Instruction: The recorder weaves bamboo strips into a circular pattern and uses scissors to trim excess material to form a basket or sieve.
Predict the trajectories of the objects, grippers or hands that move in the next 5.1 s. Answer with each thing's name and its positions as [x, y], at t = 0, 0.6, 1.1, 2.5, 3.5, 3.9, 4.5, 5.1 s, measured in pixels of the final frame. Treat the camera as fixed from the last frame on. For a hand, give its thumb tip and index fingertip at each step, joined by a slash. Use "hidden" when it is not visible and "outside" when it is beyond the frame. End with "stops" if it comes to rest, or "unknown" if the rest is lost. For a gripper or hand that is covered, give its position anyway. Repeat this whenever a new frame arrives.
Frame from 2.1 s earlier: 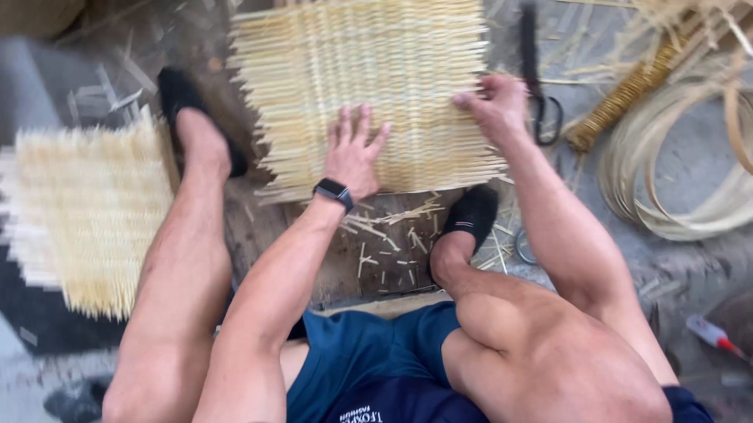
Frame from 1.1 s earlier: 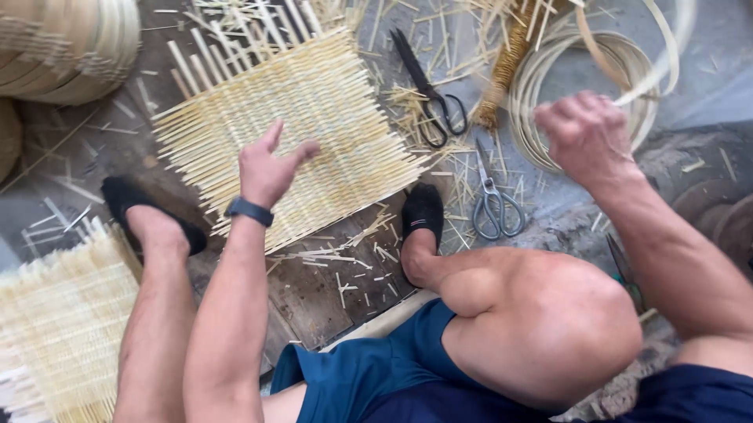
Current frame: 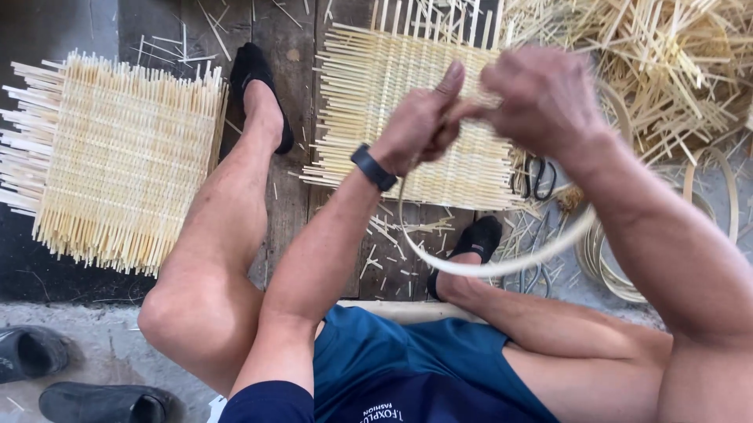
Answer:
woven bamboo mat: [418, 118] [418, 118] [418, 118] [418, 118] [412, 121] [408, 123] [407, 141] [404, 148]
thin bamboo hoop: [512, 165] [467, 105] [447, 89] [408, 124] [418, 127] [412, 129] [408, 143] [407, 151]
left hand: [432, 62]/[435, 119] [355, 50]/[360, 88] [325, 46]/[340, 70] [332, 113]/[325, 108] [380, 80]/[369, 70] [402, 61]/[390, 64] [412, 62]/[395, 77] [384, 73]/[374, 84]
right hand: [469, 97]/[510, 90] [593, 33]/[577, 70] [567, 56]/[538, 86] [475, 124]/[481, 121] [395, 172]/[421, 130] [371, 199]/[370, 163] [427, 71]/[427, 73] [455, 87]/[446, 123]

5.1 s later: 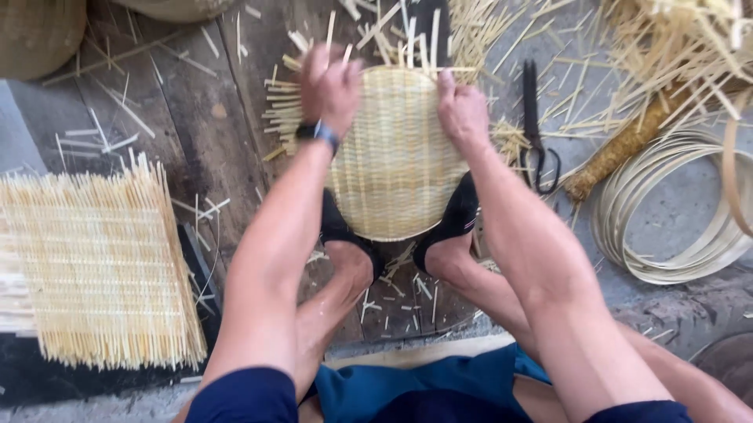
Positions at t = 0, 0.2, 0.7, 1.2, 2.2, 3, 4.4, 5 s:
woven bamboo mat: [394, 150] [400, 149] [413, 148] [397, 178] [394, 176] [382, 175] [382, 183] [383, 187]
thin bamboo hoop: [398, 154] [400, 150] [410, 142] [397, 175] [394, 174] [382, 175] [382, 183] [383, 188]
large black scissors: [534, 139] [534, 139] [534, 139] [534, 139] [530, 143] [484, 147] [471, 137] [468, 138]
round wooden mold with two cleats: hidden hidden hidden hidden [394, 174] [382, 173] [382, 182] [383, 186]
left hand: [357, 66]/[349, 79] [332, 80]/[325, 103] [350, 120]/[332, 100] [322, 157]/[309, 149] [283, 144]/[272, 139] [418, 179]/[344, 135] [417, 207]/[364, 146] [415, 222]/[370, 149]
right hand: [444, 66]/[442, 107] [464, 66]/[459, 113] [628, 141]/[642, 160] [483, 204]/[486, 199] [514, 168]/[523, 159] [488, 179]/[523, 165] [500, 153]/[516, 155] [498, 153]/[514, 147]

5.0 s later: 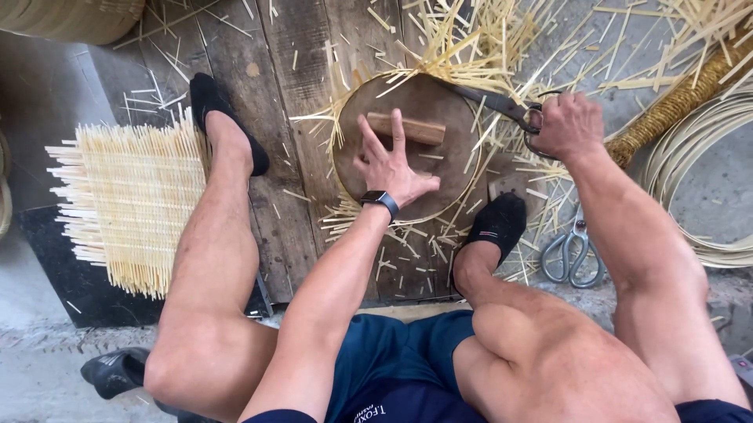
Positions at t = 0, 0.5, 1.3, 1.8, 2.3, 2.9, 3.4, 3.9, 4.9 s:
large black scissors: [508, 109] [503, 115] [479, 101] [485, 103] [485, 103] [513, 108] [512, 108] [501, 102] [501, 107]
left hand: [438, 184]/[393, 107] [419, 201]/[412, 114] [441, 176]/[395, 110] [425, 192]/[419, 115] [412, 191]/[427, 128] [402, 193]/[430, 156] [397, 196]/[422, 178] [383, 204]/[410, 193] [436, 193]/[407, 129]
right hand: [534, 119]/[553, 113] [528, 124]/[549, 117] [511, 115]/[533, 102] [507, 114]/[529, 101] [509, 116]/[528, 106] [526, 128]/[550, 105] [534, 110]/[547, 99] [533, 104]/[547, 114] [525, 127]/[547, 122]

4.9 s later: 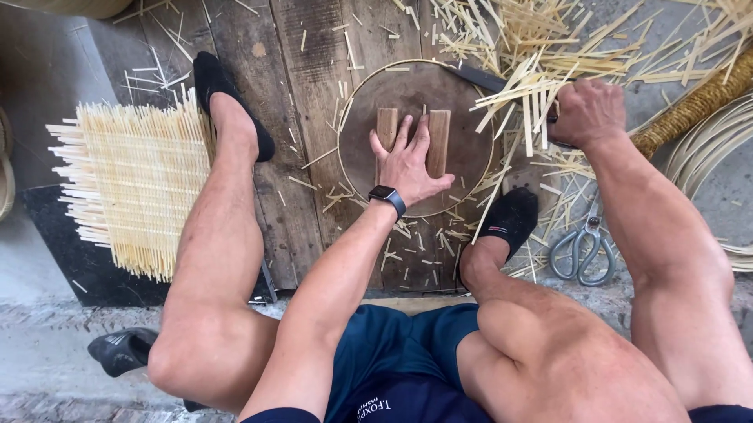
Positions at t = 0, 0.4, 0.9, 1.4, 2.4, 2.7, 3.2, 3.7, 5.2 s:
thin bamboo hoop: [415, 139] [415, 142] [415, 142] [420, 142] [420, 152] [417, 154] [421, 141] [416, 134] [339, 55]
large black scissors: [520, 94] [546, 83] [603, 109] [591, 82] [585, 91] stops
round wooden mold with two cleats: [415, 139] [415, 142] [415, 142] [420, 142] [420, 152] [417, 154] [421, 141] [416, 134] [438, 113]
left hand: [449, 183]/[421, 117] [449, 185]/[423, 115] [451, 187]/[421, 118] [427, 75]/[421, 54] [352, 124]/[348, 121] [353, 132]/[345, 127] [375, 183]/[382, 182] [356, 168]/[366, 170] outside/[236, 54]
right hand: [545, 115]/[569, 111] [543, 98]/[570, 98] [615, 121]/[644, 123] [572, 123]/[607, 115] [495, 159]/[501, 170] [482, 170]/[493, 174] [488, 164]/[492, 159] [491, 159]/[497, 155] [469, 153]/[458, 145]

